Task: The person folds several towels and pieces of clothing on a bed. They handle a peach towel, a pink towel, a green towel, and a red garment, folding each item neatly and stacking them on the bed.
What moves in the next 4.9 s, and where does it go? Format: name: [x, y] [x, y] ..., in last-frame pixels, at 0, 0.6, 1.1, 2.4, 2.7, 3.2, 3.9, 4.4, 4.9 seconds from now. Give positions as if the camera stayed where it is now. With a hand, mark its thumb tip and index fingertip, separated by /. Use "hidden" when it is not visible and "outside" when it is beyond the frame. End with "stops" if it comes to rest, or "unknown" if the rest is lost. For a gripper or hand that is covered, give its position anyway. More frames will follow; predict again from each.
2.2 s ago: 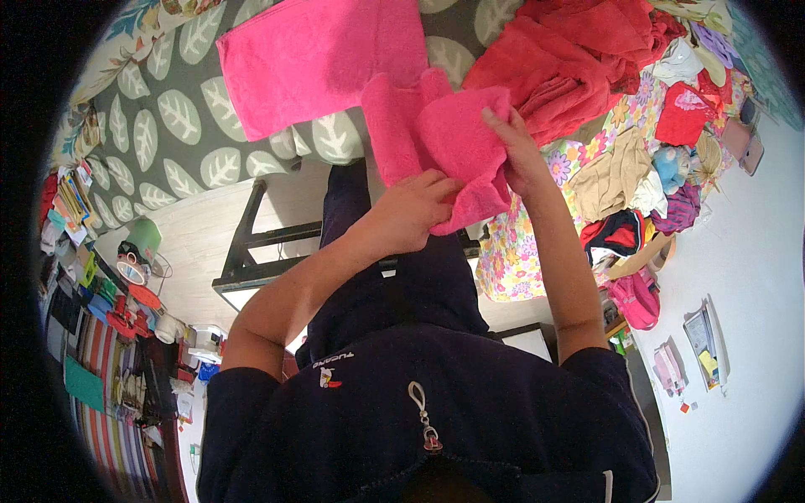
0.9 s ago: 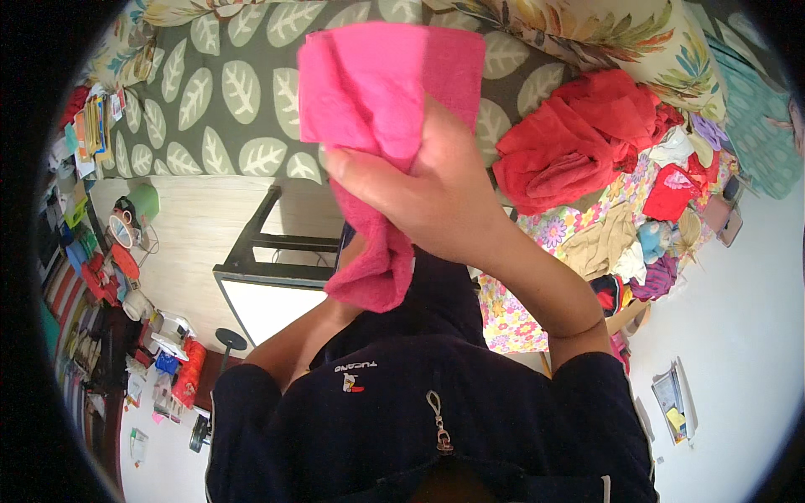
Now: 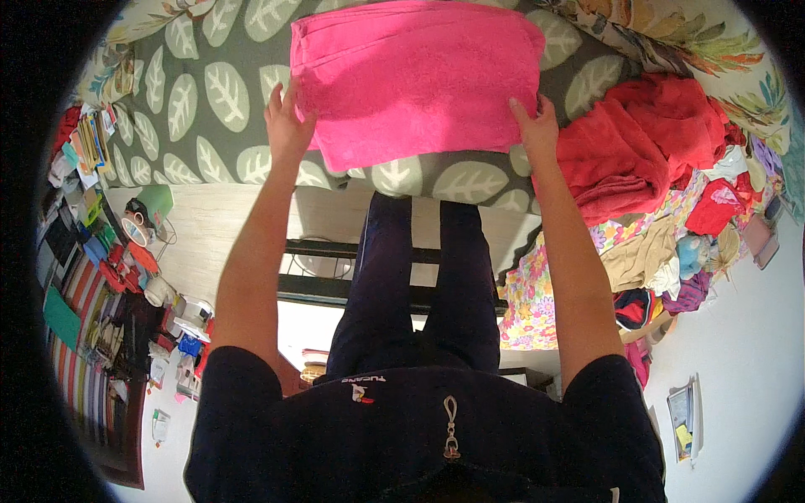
pink towel: [418, 86] [417, 83] [402, 90] [403, 69] stops
small coral-red towel: [613, 191] [613, 191] [613, 191] [618, 197] [544, 205] [526, 236] [525, 237] [520, 283] [377, 228]
left hand: [315, 110]/[300, 80] [326, 68]/[319, 46] [297, 48]/[297, 31] [546, 188]/[537, 182] [527, 187]/[533, 194] [517, 254]/[518, 241] [496, 253]/[498, 234] [464, 282]/[467, 265] [306, 322]/[325, 246]
right hand: [514, 101]/[535, 97] [522, 123]/[529, 123] [518, 148]/[515, 138] [633, 202]/[641, 198] [521, 285]/[535, 269] [571, 260]/[561, 245] [556, 310]/[561, 286] [565, 341]/[576, 321] [472, 313]/[535, 228]

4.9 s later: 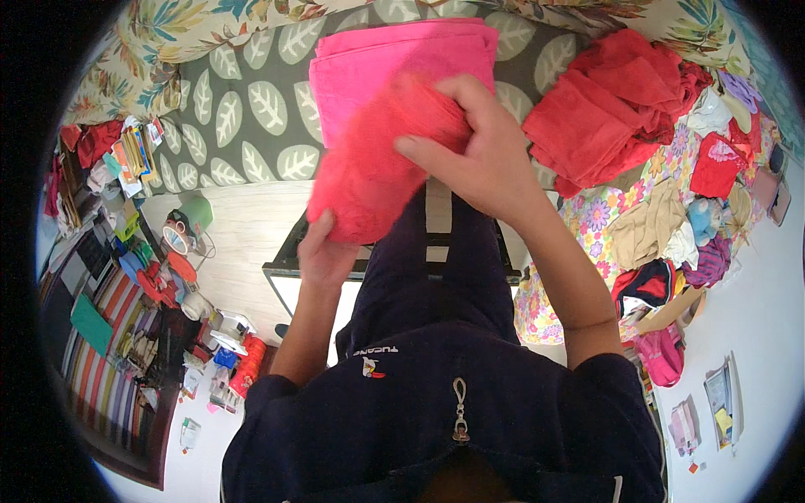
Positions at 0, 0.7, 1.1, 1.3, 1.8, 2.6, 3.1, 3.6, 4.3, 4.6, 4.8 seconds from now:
small coral-red towel: [377, 157] [402, 97] [402, 97] [402, 97] [402, 97] hidden hidden hidden hidden hidden hidden
small coral-red towel: [581, 126] [581, 126] [581, 126] [576, 123] [578, 130] [401, 95] [391, 85] stops
large coral-red towel: [633, 69] [633, 69] [633, 69] [633, 69] [633, 69] [633, 69] [629, 68] [619, 103] [593, 166] [633, 192] [604, 207]
left hand: [326, 210]/[344, 175] [398, 179]/[399, 177] [420, 170]/[420, 170] [485, 180]/[485, 178] [479, 172]/[478, 175] [325, 125]/[316, 122] [408, 156]/[409, 157] [502, 102]/[493, 95] [568, 152]/[576, 140] [585, 222]/[602, 207] [566, 237]/[585, 217]
right hand: [409, 143]/[433, 96] [540, 150]/[540, 150] [597, 145]/[609, 140] [603, 110]/[619, 99] [610, 143]/[618, 135] [477, 132]/[485, 118] [649, 82]/[651, 90] [598, 138]/[603, 136] [623, 164]/[606, 146] [663, 150]/[633, 121] [602, 143]/[572, 140]

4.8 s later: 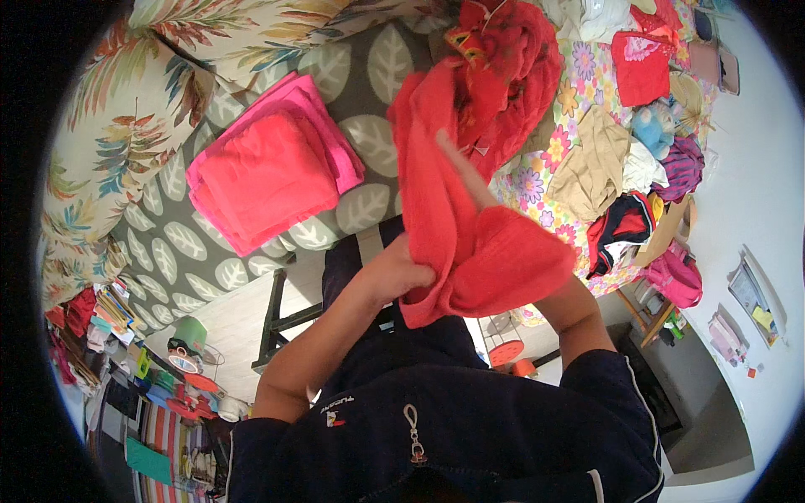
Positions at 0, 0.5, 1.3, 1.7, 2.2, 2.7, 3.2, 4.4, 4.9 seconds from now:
large coral-red towel: [459, 226] [358, 222] [310, 288] [310, 345] [292, 490] outside outside [316, 437] [303, 425]
left hand: [434, 277]/[455, 238] [320, 271]/[341, 227] [320, 336]/[302, 285] [263, 331]/[267, 304] [152, 360]/[149, 326] [83, 318]/[82, 292] [130, 313]/[130, 296] [225, 439]/[217, 432] [257, 455]/[252, 424]
right hand: [446, 138]/[414, 154] [344, 266]/[366, 216] [392, 304]/[387, 280] [507, 336]/[509, 326] [709, 405]/[730, 421] unknown

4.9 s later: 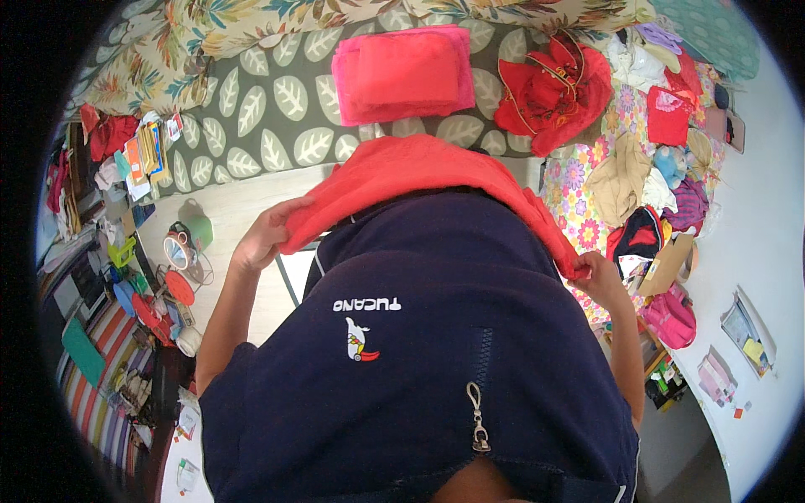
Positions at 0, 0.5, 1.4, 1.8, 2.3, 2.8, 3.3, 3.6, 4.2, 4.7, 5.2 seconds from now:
large coral-red towel: [421, 170] [417, 160] [477, 95] [479, 71] [472, 70] [474, 128] [374, 90] [328, 31] [426, 63] [432, 58] [432, 58]
red floral garment with gold trim: [541, 86] [541, 86] [541, 86] [541, 86] [541, 86] [541, 86] [541, 86] [541, 86] [541, 86] [633, 41] [570, 57]
left hand: [292, 237]/[313, 204] [271, 162]/[279, 133] [280, 95]/[283, 74] [246, 31]/[262, 22] [460, 68]/[454, 69] [462, 132]/[471, 104] [303, 110]/[306, 85] [267, 22]/[279, 4] [373, 116]/[370, 108] [429, 142]/[428, 142] [502, 62]/[502, 69]
right hand: [574, 282]/[579, 266] [598, 261]/[606, 245] [686, 172]/[687, 159] [702, 154]/[694, 143] [497, 79]/[491, 83] [524, 116]/[524, 82] [404, 141]/[408, 118] [341, 92]/[355, 77] [522, 156]/[523, 158] [563, 99]/[591, 99] [494, 80]/[507, 86]

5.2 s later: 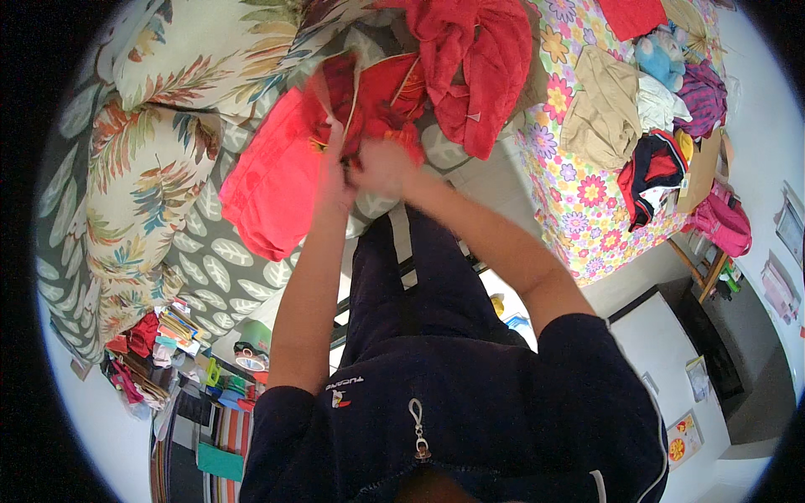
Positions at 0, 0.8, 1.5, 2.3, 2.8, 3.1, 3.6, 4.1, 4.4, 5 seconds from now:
large coral-red towel: [475, 63] [484, 43] [781, 349] [227, 371] [197, 450] [209, 409] [220, 387] [179, 337] [196, 327] [222, 352]
red floral garment with gold trim: [375, 107] [384, 133] [398, 77] stops
left hand: [339, 131]/[353, 124] [334, 139]/[356, 125] [601, 243]/[625, 120] [177, 468]/[168, 448] outside [164, 438]/[154, 412] [165, 355]/[165, 335] [139, 363]/[140, 354] [143, 357]/[147, 351] [188, 374]/[175, 364]
right hand: [341, 174]/[368, 152] [517, 19]/[513, 12] unknown

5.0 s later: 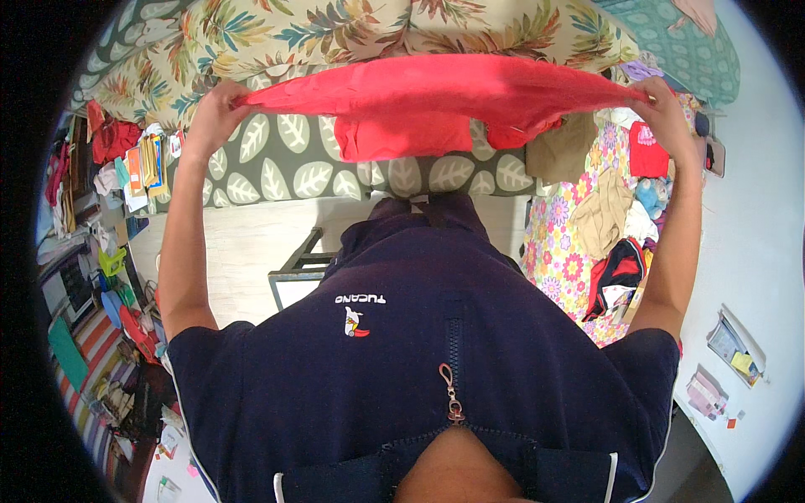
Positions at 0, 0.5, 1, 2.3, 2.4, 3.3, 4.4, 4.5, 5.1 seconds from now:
large coral-red towel: [440, 88] [426, 81] [428, 57] [354, 131] [385, 121] [393, 78] stops
red floral garment with gold trim: [518, 133] [518, 133] [518, 133] [518, 133] [518, 133] [522, 107] [474, 123] [472, 122] [592, 99]
left hand: [248, 110]/[250, 90] [246, 48]/[262, 45] [418, 79]/[411, 72] [331, 57]/[337, 37] [392, 46]/[401, 29] [358, 119]/[344, 104] [451, 98]/[462, 104] [443, 94]/[454, 100] [361, 33]/[373, 36]
right hand: [634, 100]/[631, 88] [601, 47]/[586, 44] [424, 91]/[421, 80] [388, 109]/[393, 102] [433, 96]/[433, 89] [523, 134]/[530, 142] [528, 126]/[511, 129] [521, 114]/[498, 116] [668, 86]/[664, 84]

